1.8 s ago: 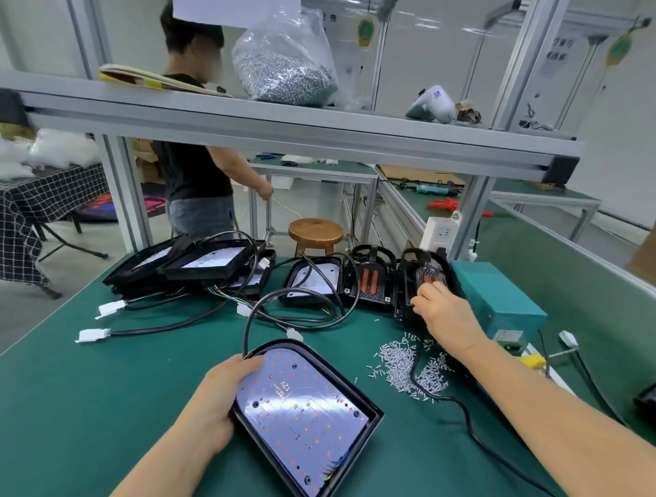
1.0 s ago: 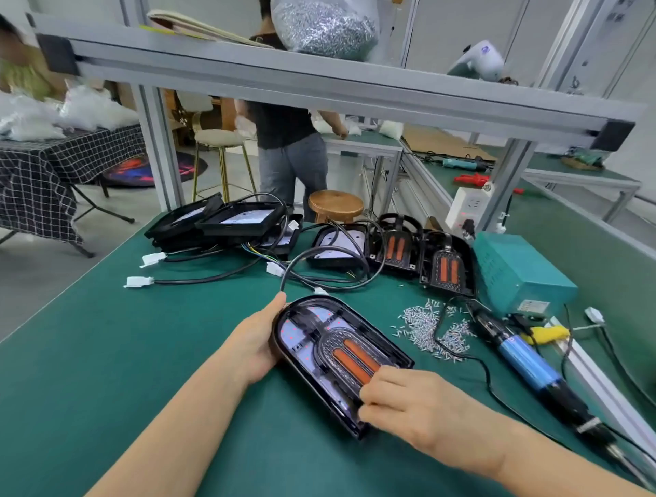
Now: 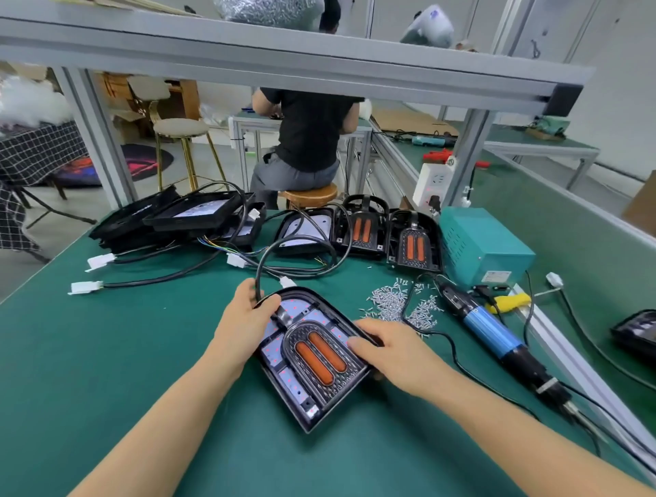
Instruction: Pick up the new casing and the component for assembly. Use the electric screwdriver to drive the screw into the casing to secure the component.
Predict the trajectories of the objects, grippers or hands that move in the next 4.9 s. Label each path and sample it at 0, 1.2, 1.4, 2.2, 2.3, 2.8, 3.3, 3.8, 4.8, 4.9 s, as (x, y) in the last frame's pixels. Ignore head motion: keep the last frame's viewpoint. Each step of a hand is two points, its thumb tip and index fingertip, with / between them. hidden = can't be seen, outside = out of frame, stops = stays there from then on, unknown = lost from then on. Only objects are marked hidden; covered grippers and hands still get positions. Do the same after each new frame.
black insert with two orange strips: (319, 357) (331, 365) (331, 365) (331, 365) (331, 365) (331, 365) (331, 365) (331, 365) (320, 358) (325, 353)
blue and black electric screwdriver: (491, 333) (489, 326) (499, 315) (535, 251) (524, 245) (510, 246) (513, 247) (505, 248) (453, 291) (445, 292)
small silver screw: hidden hidden hidden (352, 293) (348, 298) (348, 304) (351, 304) (349, 303) (363, 351) (363, 351)
left hand: (277, 296)/(268, 282) (344, 307)/(346, 301) (341, 306)/(345, 301) (353, 300)/(358, 296) (346, 305)/(352, 300) (344, 311)/(353, 307) (350, 311)/(359, 307) (347, 311)/(356, 307) (297, 345)/(229, 319) (305, 352)/(241, 321)
right hand: (345, 336)/(341, 347) (467, 334)/(489, 316) (478, 325)/(493, 314) (536, 199)/(529, 182) (539, 194)/(535, 176) (523, 197)/(525, 172) (529, 196)/(531, 172) (514, 204)/(518, 177) (442, 255)/(451, 225) (437, 258)/(443, 228)

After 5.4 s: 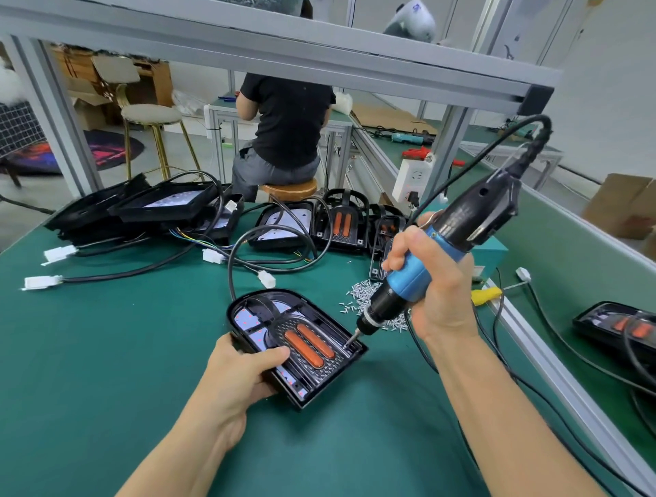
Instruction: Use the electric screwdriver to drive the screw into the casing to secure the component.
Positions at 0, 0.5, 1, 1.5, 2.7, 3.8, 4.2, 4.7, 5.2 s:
blue and black electric screwdriver: (416, 273) (411, 281) (411, 285) (485, 262) (477, 275) (468, 253) (465, 253) (459, 258) (427, 274)
small silver screw: hidden hidden hidden hidden hidden (309, 318) (310, 320) (314, 320) (292, 342)
left hand: (288, 356)/(284, 332) (288, 354)/(277, 331) (278, 341)/(251, 318) (283, 347)/(231, 329) (339, 285)/(340, 293) (305, 330)/(318, 318) (307, 331)/(319, 320) (311, 330)/(319, 314) (218, 323)/(212, 340)
right hand: (396, 236)/(414, 231) (393, 251)/(407, 250) (401, 251)/(394, 231) (490, 225)/(495, 213) (477, 242)/(490, 227) (489, 207)/(485, 192) (482, 209)/(480, 195) (473, 215)/(472, 197) (437, 233)/(436, 219)

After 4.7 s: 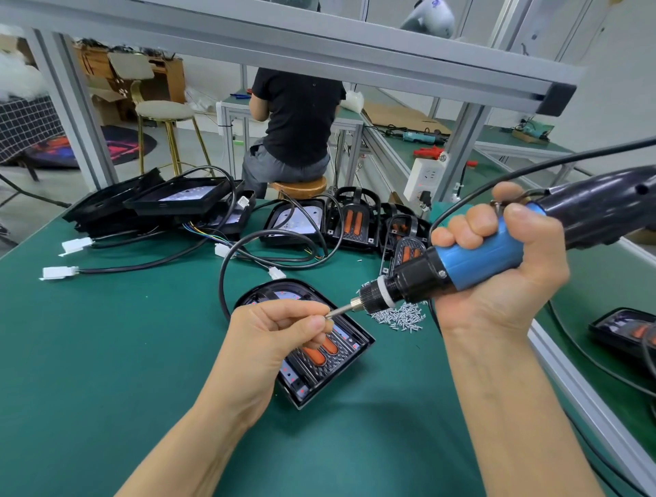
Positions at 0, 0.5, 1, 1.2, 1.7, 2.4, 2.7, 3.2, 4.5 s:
black lamp casing with LED board and cable: (304, 340) (304, 340) (306, 333) (306, 335) (291, 325) stops
black insert with two orange strips: (319, 351) (319, 351) (315, 338) (315, 340) (302, 327) stops
blue and black electric screwdriver: (479, 257) (444, 273) (378, 261) (364, 265) (392, 289) (372, 298) (360, 312) (345, 322) (337, 326)
small silver screw: (327, 317) (305, 338) (277, 321) (270, 328) (292, 360) (286, 367) (282, 372) hidden hidden
left hand: (324, 326)/(332, 311) (231, 317)/(224, 334) (277, 335)/(277, 325) (276, 339)/(270, 321) (267, 326)/(254, 308) (267, 333)/(255, 314) (267, 332)/(253, 320) (265, 335)/(267, 327) (265, 337)/(270, 329)
right hand: (495, 214)/(494, 196) (456, 232)/(455, 218) (377, 221)/(389, 204) (358, 227)/(371, 208) (384, 255)/(391, 230) (370, 261)/(367, 239) (351, 279)/(351, 252) (335, 290)/(342, 276) (325, 308)/(325, 276)

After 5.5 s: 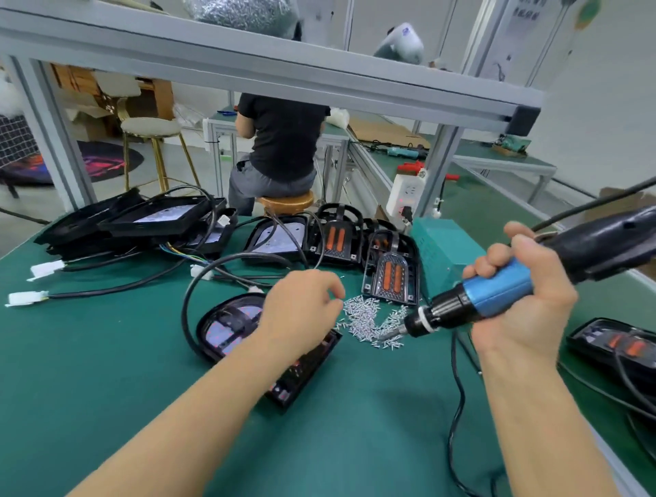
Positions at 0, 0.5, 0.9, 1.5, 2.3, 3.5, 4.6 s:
blue and black electric screwdriver: (497, 288) (517, 304) (519, 301) (446, 255) (354, 241) (384, 260) (450, 288)
small silver screw: hidden hidden hidden (297, 302) (253, 299) hidden hidden
left hand: (335, 298)/(345, 295) (334, 308)/(338, 308) (336, 299)/(339, 308) (293, 310)/(302, 298) (244, 295)/(255, 290) (301, 285)/(310, 284) (342, 313)/(346, 313)
right hand: (509, 245)/(506, 232) (526, 265)/(530, 255) (529, 261)/(537, 252) (469, 213)/(465, 206) (357, 203)/(366, 193) (383, 224)/(398, 213) (444, 254)/(462, 241)

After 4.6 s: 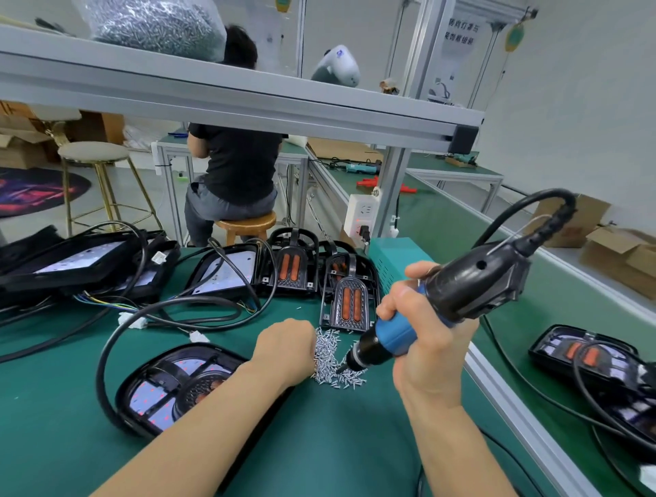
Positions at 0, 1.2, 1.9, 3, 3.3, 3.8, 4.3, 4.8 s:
black lamp casing with LED board and cable: (200, 400) (200, 400) (200, 400) (216, 416) (219, 414) (225, 412) stops
black insert with two orange strips: (207, 391) (207, 391) (207, 391) (212, 423) (218, 420) (231, 420) stops
blue and black electric screwdriver: (400, 330) (323, 310) (164, 335) outside (45, 376) (310, 319) (377, 341) (478, 379)
small silver screw: hidden (193, 377) (139, 390) hidden hidden hidden hidden hidden
left hand: (298, 352)/(303, 351) (189, 395)/(201, 373) (130, 398)/(138, 391) (127, 397)/(150, 386) (129, 394)/(154, 381) (274, 426)/(280, 400) (330, 366)/(307, 379) (110, 406)/(98, 425)
right hand: (392, 290)/(408, 276) (358, 253)/(359, 239) (235, 264)/(243, 248) (108, 327)/(109, 309) (157, 295)/(164, 280) (312, 267)/(324, 266) (342, 318)/(356, 321) (420, 345)/(448, 367)

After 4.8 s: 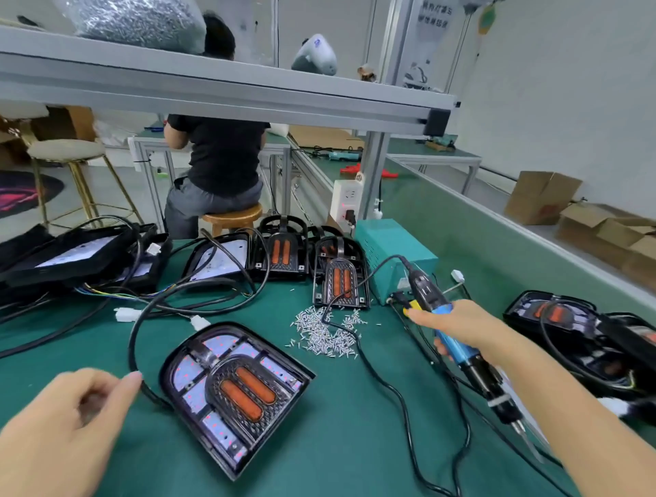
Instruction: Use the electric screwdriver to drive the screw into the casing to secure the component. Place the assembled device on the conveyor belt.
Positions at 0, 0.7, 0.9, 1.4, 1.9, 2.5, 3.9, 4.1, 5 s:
black lamp casing with LED board and cable: (235, 392) (235, 390) (236, 389) (246, 389) (250, 375) (253, 326) (306, 201) (308, 234) (353, 281)
black insert with two orange strips: (247, 394) (247, 392) (248, 390) (247, 407) (250, 400) (262, 358) (303, 218) (309, 246) (354, 296)
blue and black electric screwdriver: (456, 336) (455, 378) (455, 379) (464, 375) (460, 375) (451, 377) hidden hidden hidden
left hand: (126, 382)/(114, 402) (197, 402)/(144, 381) (207, 398)/(160, 372) (199, 404)/(192, 369) (203, 384)/(189, 340) (208, 288)/(206, 254) (227, 316)/(242, 304) (203, 296)/(217, 277) (331, 271)/(346, 251)
right hand: (405, 313)/(431, 331) (409, 344)/(451, 359) (408, 346)/(449, 342) (421, 345)/(447, 344) (346, 336)/(361, 304) (266, 341)/(257, 311) (314, 192)/(299, 200) (316, 222)/(299, 231) (370, 266)/(379, 243)

